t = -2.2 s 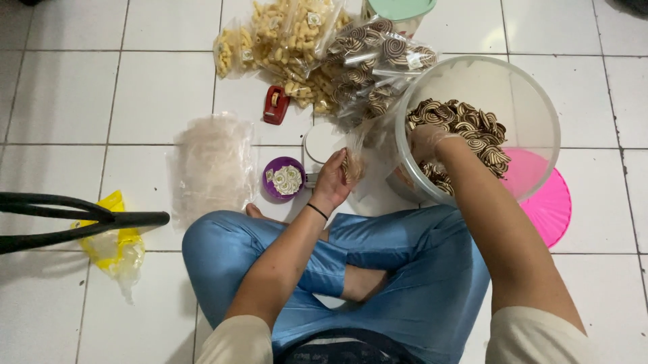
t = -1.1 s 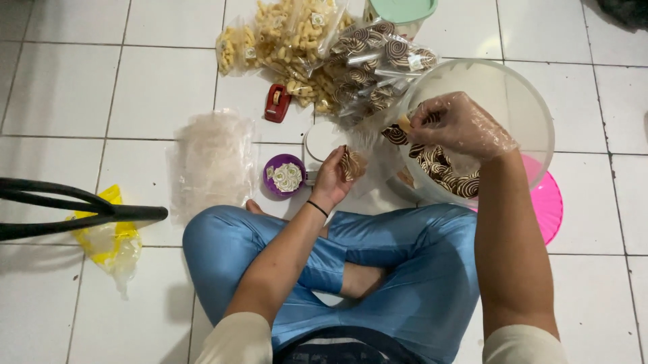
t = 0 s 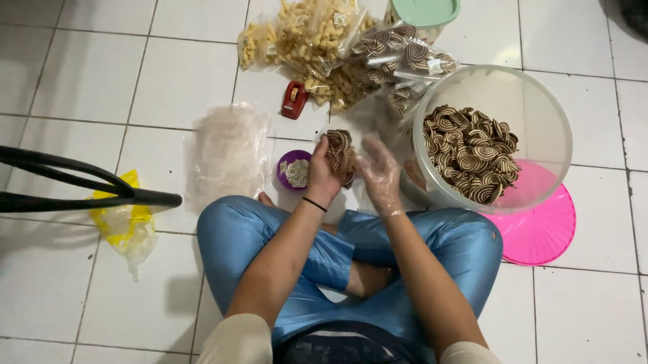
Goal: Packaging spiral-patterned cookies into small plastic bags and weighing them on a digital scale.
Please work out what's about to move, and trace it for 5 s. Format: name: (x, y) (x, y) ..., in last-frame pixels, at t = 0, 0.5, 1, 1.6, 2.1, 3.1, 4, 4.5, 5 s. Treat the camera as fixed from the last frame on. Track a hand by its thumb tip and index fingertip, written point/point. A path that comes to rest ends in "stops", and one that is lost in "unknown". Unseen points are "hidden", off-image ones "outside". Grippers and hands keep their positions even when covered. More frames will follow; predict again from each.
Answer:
small clear plastic bag of spiral cookies: (346, 158) (350, 166) (350, 171) (349, 174) (345, 169) (351, 163) (349, 146) (342, 143) (337, 140)
left hand: (324, 135)/(334, 136) (297, 220)/(298, 196) (221, 348)/(240, 300) (346, 147)/(349, 155) (328, 137)/(336, 141) (343, 165)/(335, 160) (322, 188)/(318, 161) (320, 160)/(316, 150) (322, 158)/(321, 152)
right hand: (352, 159)/(366, 142) (362, 153)/(362, 151) (364, 165)/(360, 161) (366, 156)/(362, 163) (375, 151)/(370, 156) (368, 154)/(368, 154) (370, 138)/(368, 136) (363, 139)/(364, 130) (369, 165)/(369, 157)

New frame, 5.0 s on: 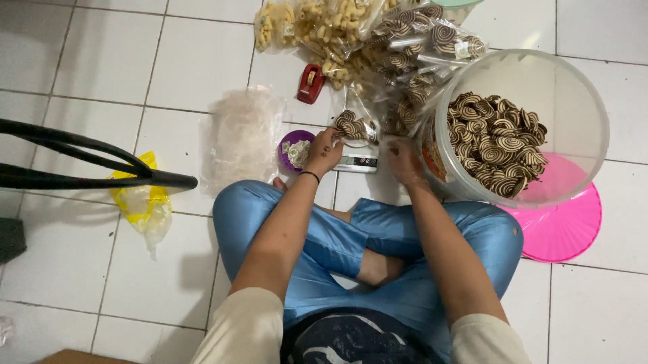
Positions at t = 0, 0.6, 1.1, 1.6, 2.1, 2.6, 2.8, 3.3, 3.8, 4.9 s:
small clear plastic bag of spiral cookies: (354, 122) (354, 122) (351, 124) (351, 131) (356, 140) (353, 137) (346, 133) (347, 135) (347, 134) (363, 136)
left hand: (339, 141)/(339, 134) (341, 144)/(338, 138) (343, 147)/(340, 143) (352, 153)/(348, 147) (355, 150)/(352, 154) (345, 115)/(347, 128) (340, 121)/(338, 127) (331, 114)/(335, 123) (326, 112)/(334, 124) (354, 122)/(358, 121)
right hand: (388, 150)/(389, 141) (386, 151)/(385, 143) (369, 151)/(372, 129) (373, 149)/(374, 150) (378, 145)/(370, 137) (364, 152)/(363, 142) (386, 130)/(369, 125) (397, 130)/(401, 135) (394, 135)/(407, 132) (373, 128)/(382, 120)

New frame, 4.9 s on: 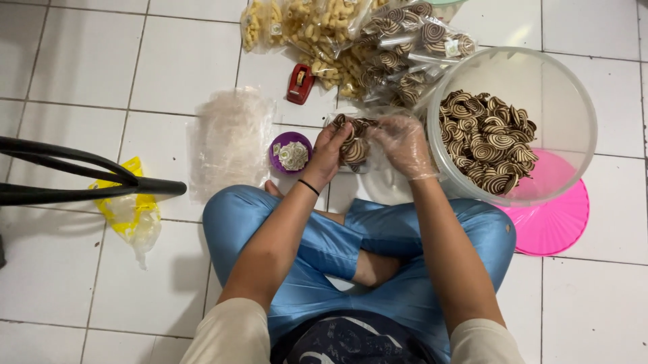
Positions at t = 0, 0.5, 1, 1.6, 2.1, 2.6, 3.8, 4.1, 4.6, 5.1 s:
small clear plastic bag of spiral cookies: (356, 139) (406, 134) (450, 136) (467, 140) (421, 124) (397, 116) (352, 133) stops
left hand: (348, 125)/(352, 124) (388, 120)/(397, 120) (441, 111)/(438, 117) (463, 111)/(455, 142) (405, 99)/(423, 100) (371, 105)/(385, 102) (326, 134)/(327, 133) (328, 132)/(330, 132) (329, 136)/(330, 135) (334, 138)/(335, 138)
right hand: (367, 132)/(375, 122) (425, 121)/(440, 111) (465, 117)/(466, 114) (473, 124)/(478, 112) (540, 106)/(542, 98) (420, 133)/(430, 118) (374, 136)/(384, 125) (380, 149)/(383, 136) (377, 151)/(379, 139) (374, 138)/(389, 125)

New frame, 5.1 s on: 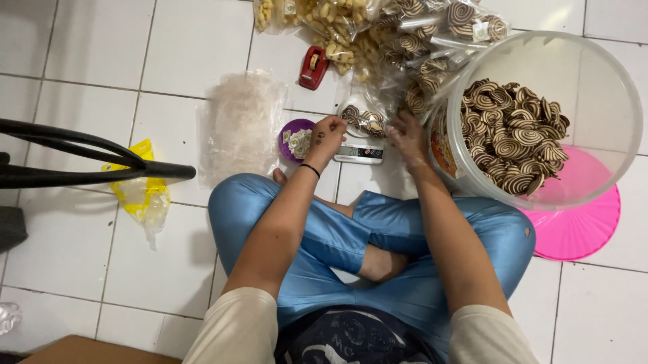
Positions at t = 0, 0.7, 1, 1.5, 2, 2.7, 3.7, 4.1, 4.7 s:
small clear plastic bag of spiral cookies: (363, 117) (362, 125) (351, 128) (351, 141) (365, 148) (363, 141) (268, 103) (277, 102) (282, 103)
left hand: (345, 124)/(346, 124) (347, 114)/(344, 132) (336, 101)/(345, 111) (348, 110)/(336, 111) (377, 142)/(362, 149) (360, 121)/(357, 140) (235, 84)/(258, 84) (244, 83)/(267, 84) (249, 86)/(272, 87)
right hand: (387, 126)/(404, 112) (379, 125)/(376, 122) (354, 150)/(355, 144) (391, 134)/(385, 133) (366, 157)/(370, 156) (377, 137)/(381, 141) (312, 138)/(314, 135) (304, 137)/(308, 133) (323, 134)/(317, 132)

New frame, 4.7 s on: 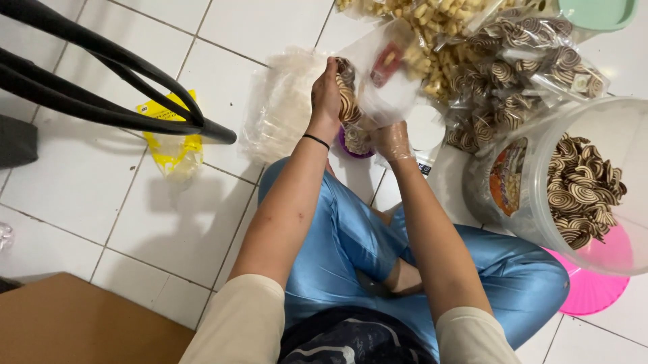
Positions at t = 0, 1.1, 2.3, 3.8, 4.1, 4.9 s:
small clear plastic bag of spiral cookies: (355, 89) (363, 90) (362, 88) (384, 119) (389, 122) (421, 155)
left hand: (330, 61)/(347, 66) (338, 61)/(354, 69) (337, 60)/(354, 68) (374, 75)/(361, 87) (372, 89)/(383, 101) (411, 121)/(423, 128)
right hand: (377, 129)/(371, 125) (348, 125)/(355, 111) (358, 131)/(350, 120) (398, 122)/(398, 118) (440, 121)/(433, 116) (472, 151)/(479, 154)

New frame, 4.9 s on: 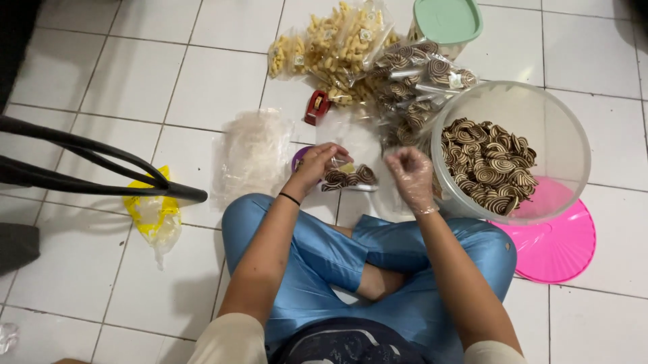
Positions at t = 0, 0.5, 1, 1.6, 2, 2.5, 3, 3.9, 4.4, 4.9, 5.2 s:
small clear plastic bag of spiral cookies: (350, 172) (356, 189) (360, 187) (358, 191) (359, 189) (354, 184) stops
small paper label: (346, 168) (352, 188) hidden hidden hidden hidden hidden hidden hidden hidden hidden
left hand: (335, 148)/(347, 151) (345, 166)/(355, 168) (344, 167)/(351, 167) (344, 172)/(349, 168) (344, 172)/(352, 167) (339, 164)/(346, 165) (345, 169)/(347, 162) (342, 169)/(345, 160) (340, 164)/(344, 159) (338, 166)/(344, 159) (343, 170)/(345, 161)
right hand: (385, 157)/(392, 159) (376, 171)/(377, 164) (378, 174)/(380, 166) (381, 178)/(383, 173) (379, 178)/(380, 170) (385, 177)/(382, 169) (380, 177)/(385, 160) (380, 178)/(382, 167) stops

